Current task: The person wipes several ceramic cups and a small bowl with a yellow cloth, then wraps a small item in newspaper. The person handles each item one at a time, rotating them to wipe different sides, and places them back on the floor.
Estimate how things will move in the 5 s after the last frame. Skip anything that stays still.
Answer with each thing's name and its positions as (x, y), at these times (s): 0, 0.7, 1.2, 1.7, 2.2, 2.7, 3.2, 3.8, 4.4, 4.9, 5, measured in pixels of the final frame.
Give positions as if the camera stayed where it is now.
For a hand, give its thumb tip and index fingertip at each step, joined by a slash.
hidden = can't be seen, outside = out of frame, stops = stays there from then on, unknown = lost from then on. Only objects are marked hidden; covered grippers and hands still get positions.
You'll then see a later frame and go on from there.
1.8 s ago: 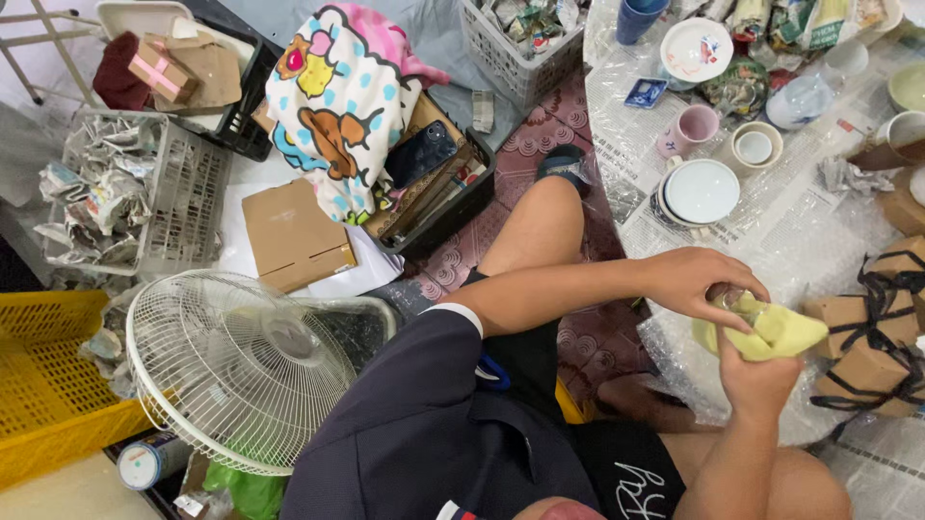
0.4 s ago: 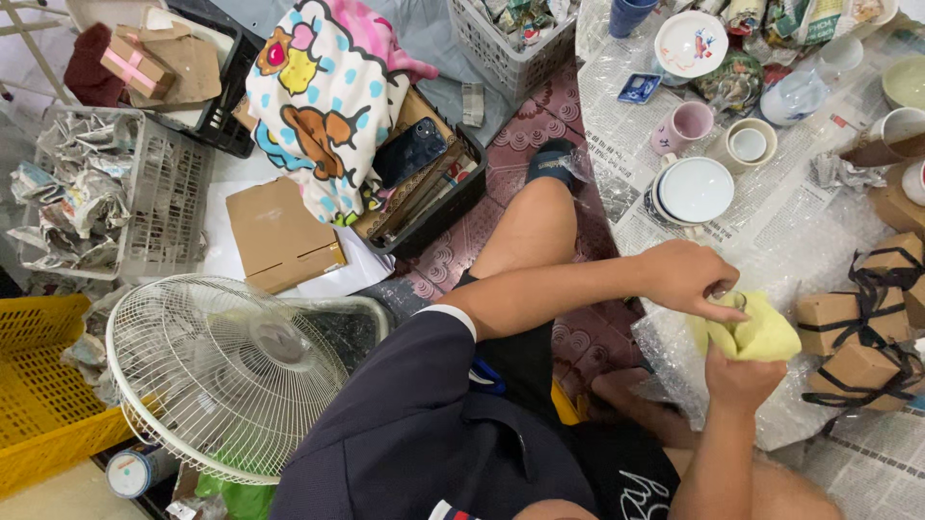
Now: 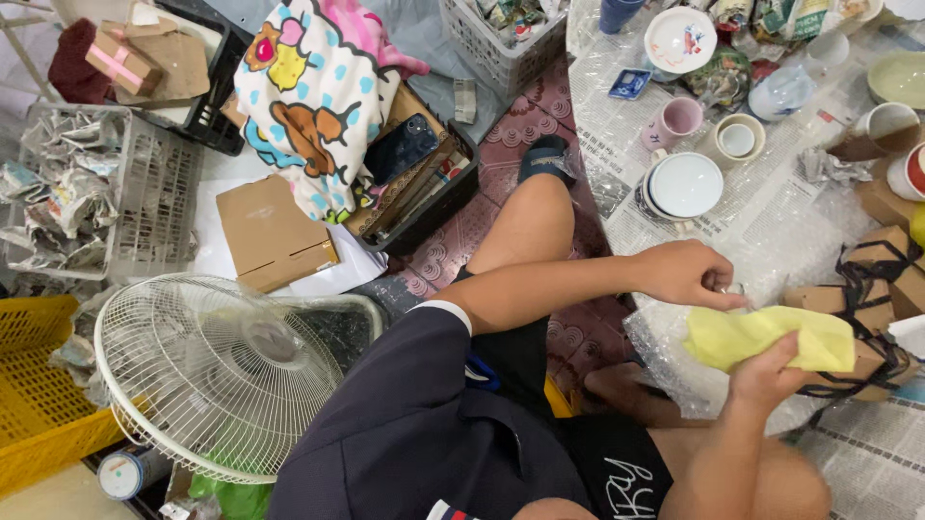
yellow cloth: (766, 335) (726, 342) (767, 317) (735, 331) (736, 287) (768, 332) (759, 334) (750, 327) (696, 309) (727, 298) (729, 305)
small clear glass: (730, 295) (683, 304) (710, 273) (695, 304) (679, 238) (723, 286) (732, 293) (723, 281) (692, 279) (730, 255) (731, 258)
left hand: (740, 310)/(707, 295) (678, 331)/(716, 301) (708, 286)/(694, 278) (654, 156)/(624, 94) (687, 234)/(690, 238) (729, 301)/(745, 282) (730, 310)/(742, 288) (720, 295)/(749, 273) (687, 304)/(699, 278) (727, 250)/(734, 239) (727, 257)/(737, 245)
right hand: (797, 336)/(814, 324) (757, 335)/(770, 324) (777, 317)/(806, 311) (758, 331)/(781, 323) (751, 288)/(784, 283) (796, 333)/(812, 329) (792, 335)/(801, 324) (765, 325)/(784, 315) (673, 292)/(694, 283) (728, 293)/(764, 283) (743, 302)/(772, 290)

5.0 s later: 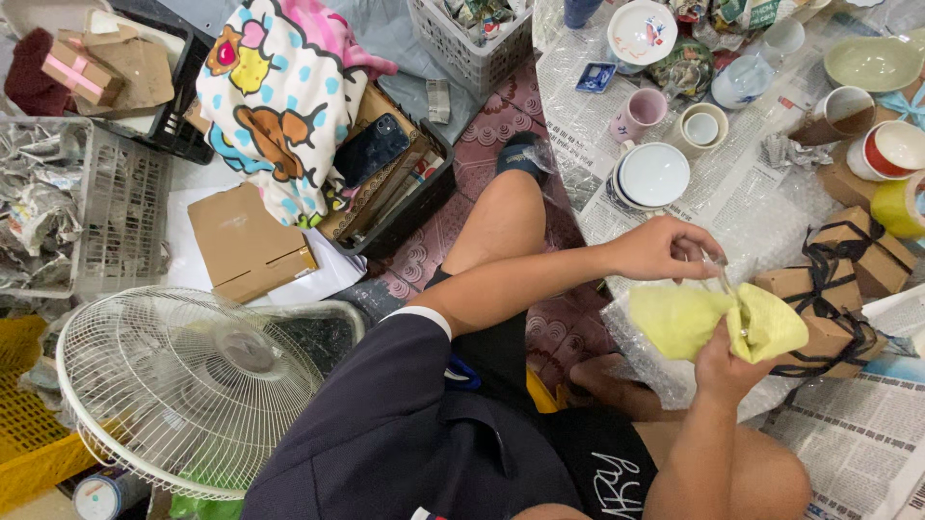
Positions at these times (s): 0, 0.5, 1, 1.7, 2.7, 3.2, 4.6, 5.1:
yellow cloth: (714, 318) (748, 344) (755, 339) (817, 361) (778, 347) (747, 325) (670, 277) (647, 289)
small clear glass: (715, 276) (720, 298) (724, 290) (777, 310) (694, 287) (713, 284) hidden hidden
left hand: (711, 276)/(720, 263) (704, 321)/(747, 300) (718, 316)/(756, 280) (816, 335)/(828, 319) (764, 320)/(795, 308) (761, 304)/(778, 291) unknown
right hand: (728, 315)/(754, 303) (770, 336)/(779, 325) (779, 331)/(797, 320) (833, 358)/(850, 348) (793, 343)/(809, 337) (729, 320)/(751, 304) (687, 282)/(696, 267) (660, 294)/(670, 276)

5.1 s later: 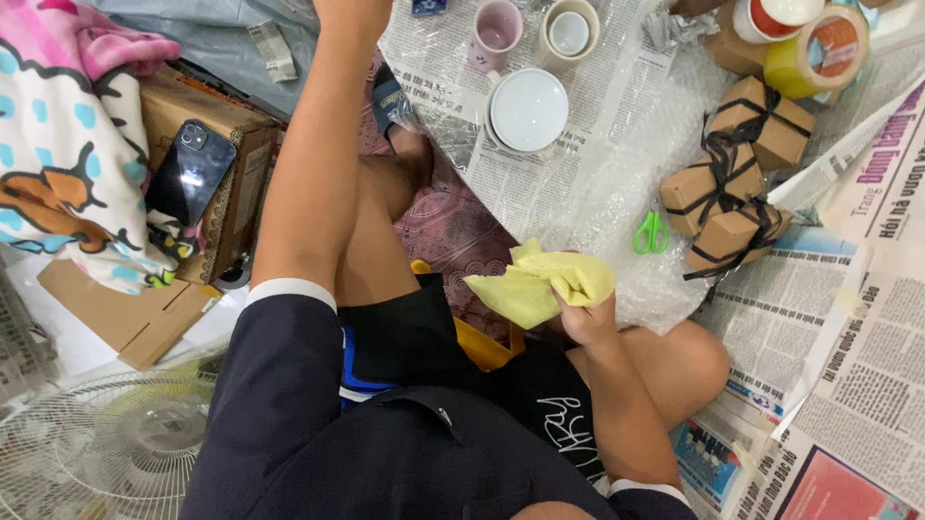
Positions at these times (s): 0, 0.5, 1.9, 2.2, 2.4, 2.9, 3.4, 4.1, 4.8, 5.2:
yellow cloth: (541, 283) (547, 292) (651, 314) (676, 308) (647, 292) (625, 283) (624, 288) (617, 304) (589, 342) (559, 343)
tall brown and white ceramic cup: (731, 11) (731, 11) (731, 11) (731, 11) (731, 32) (700, 17) (656, 101) (543, 274) (537, 302) (527, 323)
right hand: (555, 285)/(559, 262) (560, 292)/(564, 270) (674, 327)/(706, 304) (697, 327)/(727, 302) (690, 309)/(692, 278) (676, 301)/(660, 271) (683, 312)/(664, 269) (638, 324)/(646, 297) (540, 343)/(562, 328) (500, 342)/(523, 318)

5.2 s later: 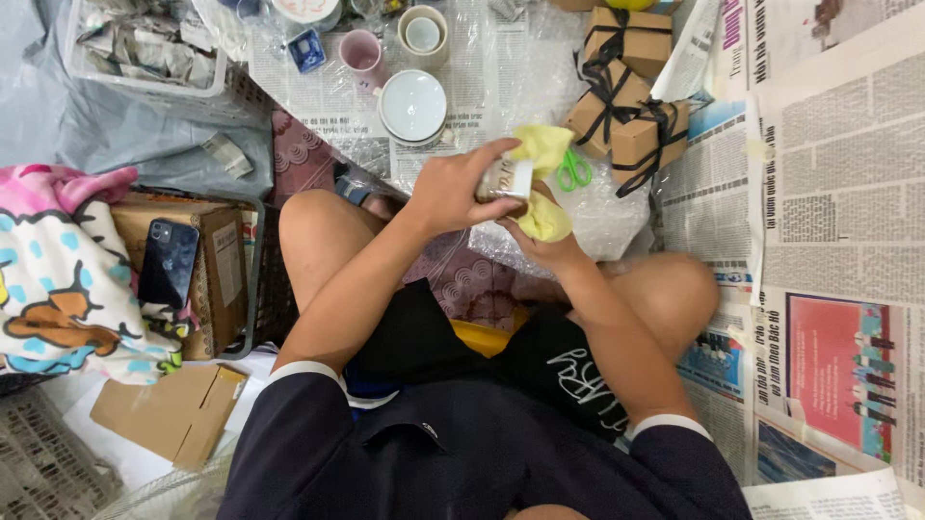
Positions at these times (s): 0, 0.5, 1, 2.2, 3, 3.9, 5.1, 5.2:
yellow cloth: (543, 195) (540, 180) (556, 207) (582, 170) (585, 184) (604, 184) (565, 176) (567, 175)
tall brown and white ceramic cup: (504, 181) (499, 140) (522, 191) (538, 158) (542, 173) (550, 173) (516, 156) (516, 155)
left hand: (517, 204)/(513, 140) (455, 111)/(497, 105) (534, 186)/(526, 174) (511, 144)/(524, 158) (511, 162)/(522, 169) (529, 212)/(531, 149) (497, 145)/(514, 150) (494, 152)/(506, 139)
right hand: (494, 219)/(503, 185) (533, 235)/(521, 172) (544, 231)/(540, 191) (558, 183)/(563, 163) (567, 192)/(569, 177) (584, 192)/(591, 174) (543, 183)/(548, 165) (545, 182)/(549, 165)

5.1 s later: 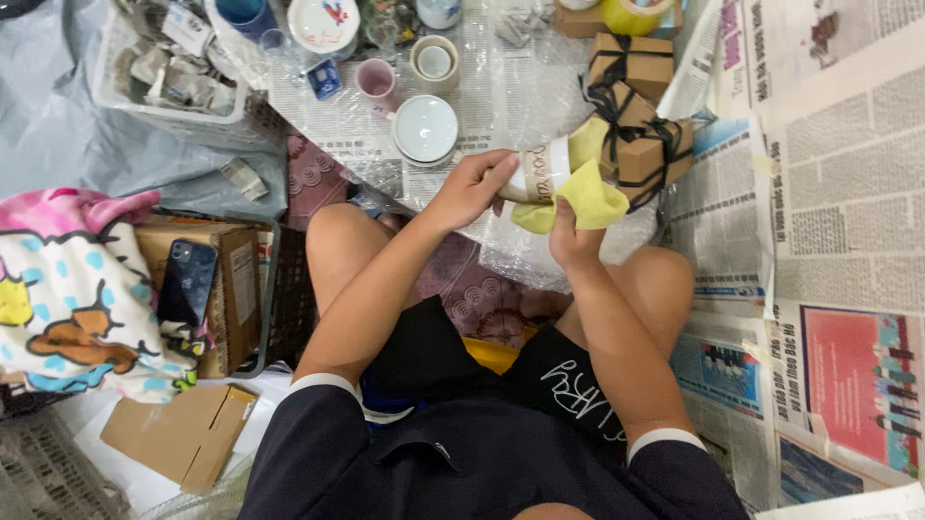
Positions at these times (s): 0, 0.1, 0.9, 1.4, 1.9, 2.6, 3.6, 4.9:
yellow cloth: (582, 191) (584, 190) (596, 184) (609, 205) (570, 201) (569, 205) (565, 205) (598, 182)
tall brown and white ceramic cup: (535, 172) (534, 171) (551, 163) (563, 190) (532, 179) (527, 180) (521, 181) (541, 174)
left hand: (517, 161)/(533, 166) (515, 167)/(525, 156) (524, 162)/(535, 152) (533, 220)/(540, 163) (511, 169)/(515, 177) (517, 178)/(523, 170) (500, 160)/(504, 193) (534, 213)/(530, 145)
right hand: (561, 198)/(565, 181) (562, 197)/(566, 180) (576, 189)/(578, 174) (597, 208)/(599, 189) (543, 211)/(544, 191) (537, 212)/(543, 196) (538, 215)/(543, 196) (576, 187)/(578, 164)

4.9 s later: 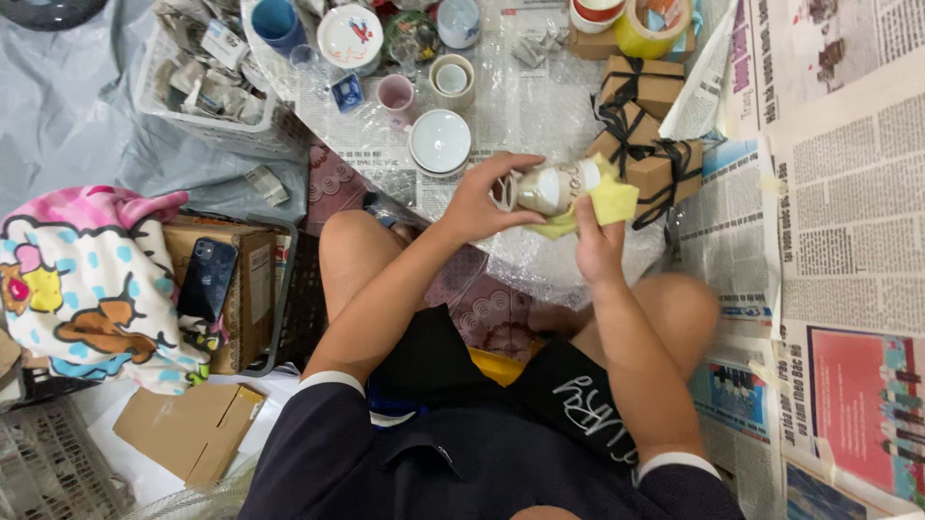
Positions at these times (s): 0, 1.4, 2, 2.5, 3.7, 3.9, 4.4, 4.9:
yellow cloth: (607, 198) (587, 209) (607, 223) (586, 206) (575, 215) (572, 227) (565, 208) (580, 224)
tall brown and white ceramic cup: (549, 188) (544, 193) (556, 208) (540, 186) (536, 194) (533, 212) (519, 192) (532, 223)
left hand: (541, 225)/(540, 159) (527, 185)/(539, 177) (547, 240)/(555, 189) (533, 215)/(534, 160) (528, 228)/(529, 165) (530, 248)/(546, 183) (518, 213)/(534, 163) (534, 258)/(555, 192)
right hand: (586, 202)/(588, 180) (557, 222)/(555, 217) (575, 232)/(580, 220) (561, 216)/(559, 207) (550, 227)/(549, 213) (554, 240)/(558, 221) (548, 224)/(542, 217) (547, 240)/(560, 216)

